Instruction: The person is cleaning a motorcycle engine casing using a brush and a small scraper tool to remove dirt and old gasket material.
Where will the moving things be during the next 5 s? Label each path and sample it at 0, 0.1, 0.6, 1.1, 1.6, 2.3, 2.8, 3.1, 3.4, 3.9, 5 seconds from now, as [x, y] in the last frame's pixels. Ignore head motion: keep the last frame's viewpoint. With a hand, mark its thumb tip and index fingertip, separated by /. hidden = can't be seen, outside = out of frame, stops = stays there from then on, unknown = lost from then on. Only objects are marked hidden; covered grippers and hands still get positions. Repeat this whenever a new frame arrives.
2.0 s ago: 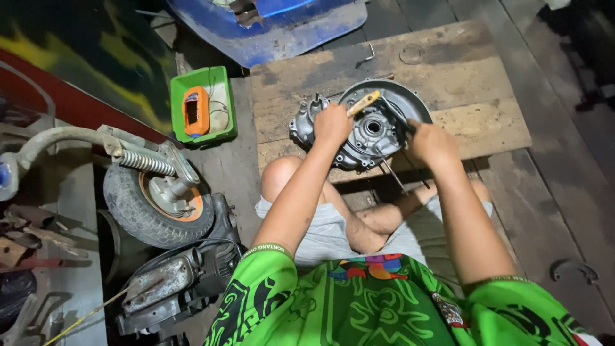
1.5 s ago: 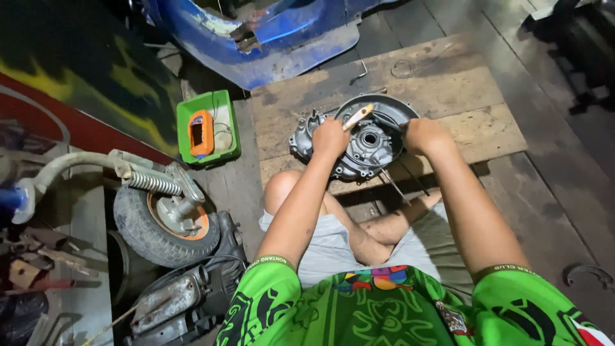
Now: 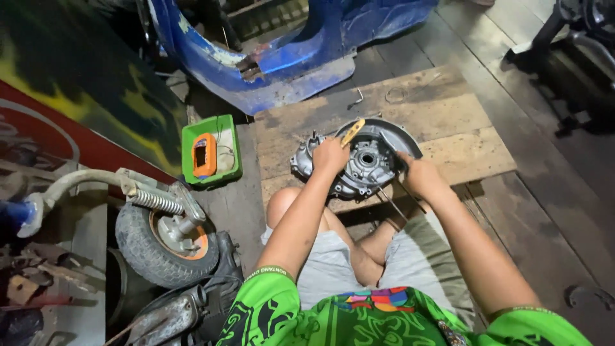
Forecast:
wire brush with dark handle: [396, 156] [396, 154] [396, 151] [397, 160] [398, 163] [400, 160] [398, 161] [402, 162] [408, 154] [406, 160] [392, 164]
right hand: [411, 172]/[402, 152] [410, 164]/[401, 151] [404, 166]/[396, 155] [409, 171]/[401, 155] [409, 181]/[403, 163] [405, 170]/[404, 159] [406, 176]/[408, 172] [409, 170]/[413, 168] [420, 163]/[404, 151] [419, 167]/[404, 156] [404, 179]/[396, 162]

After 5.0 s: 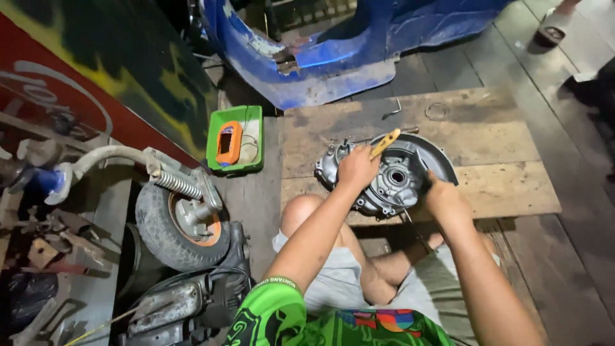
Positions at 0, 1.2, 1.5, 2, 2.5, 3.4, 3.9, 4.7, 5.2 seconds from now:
right hand: [436, 193]/[430, 173] [443, 185]/[432, 169] [442, 181]/[432, 168] [440, 190]/[431, 179] [440, 185]/[442, 183] [431, 197]/[434, 174] [435, 206]/[433, 182] [442, 199]/[435, 179] [438, 191]/[432, 173]

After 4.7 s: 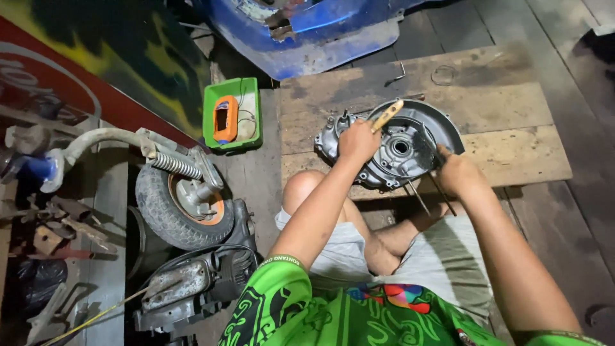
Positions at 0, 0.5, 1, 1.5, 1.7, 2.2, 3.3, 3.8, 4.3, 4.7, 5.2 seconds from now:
wire brush with dark handle: [437, 154] [435, 147] [433, 150] [438, 148] [435, 155] [434, 145] [436, 157] [425, 165] [430, 162] [425, 161] [420, 162]
right hand: [448, 170]/[441, 150] [444, 162]/[437, 144] [442, 156]/[434, 146] [446, 164]/[440, 145] [450, 165]/[441, 150] [445, 151]/[441, 153] [447, 170]/[445, 156] [443, 180]/[433, 160] [444, 181]/[438, 159] [429, 180]/[432, 156] [431, 190]/[430, 158]

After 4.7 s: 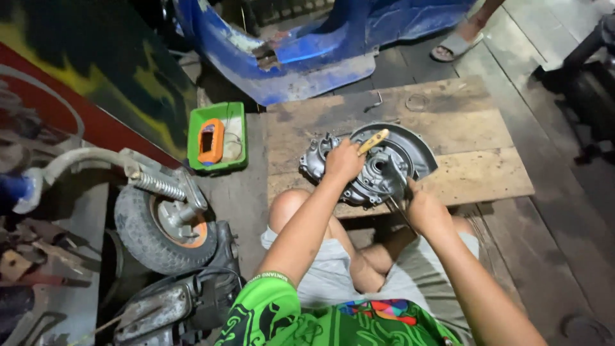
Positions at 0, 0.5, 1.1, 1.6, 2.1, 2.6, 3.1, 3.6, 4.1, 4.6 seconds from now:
wire brush with dark handle: [403, 185] [398, 185] [403, 179] [418, 166] [397, 184] [414, 175] [403, 178] [411, 176] [412, 174] [402, 180]
yellow-handled paintbrush: [368, 145] [367, 144] [363, 137] stops
right hand: [407, 202]/[409, 179] [410, 211]/[407, 181] [408, 192]/[406, 171] [417, 183]/[420, 161] [400, 197]/[409, 195] [408, 187]/[419, 194] [398, 191]/[408, 197] [404, 189]/[415, 196] [404, 189]/[417, 195] [396, 192]/[407, 198]

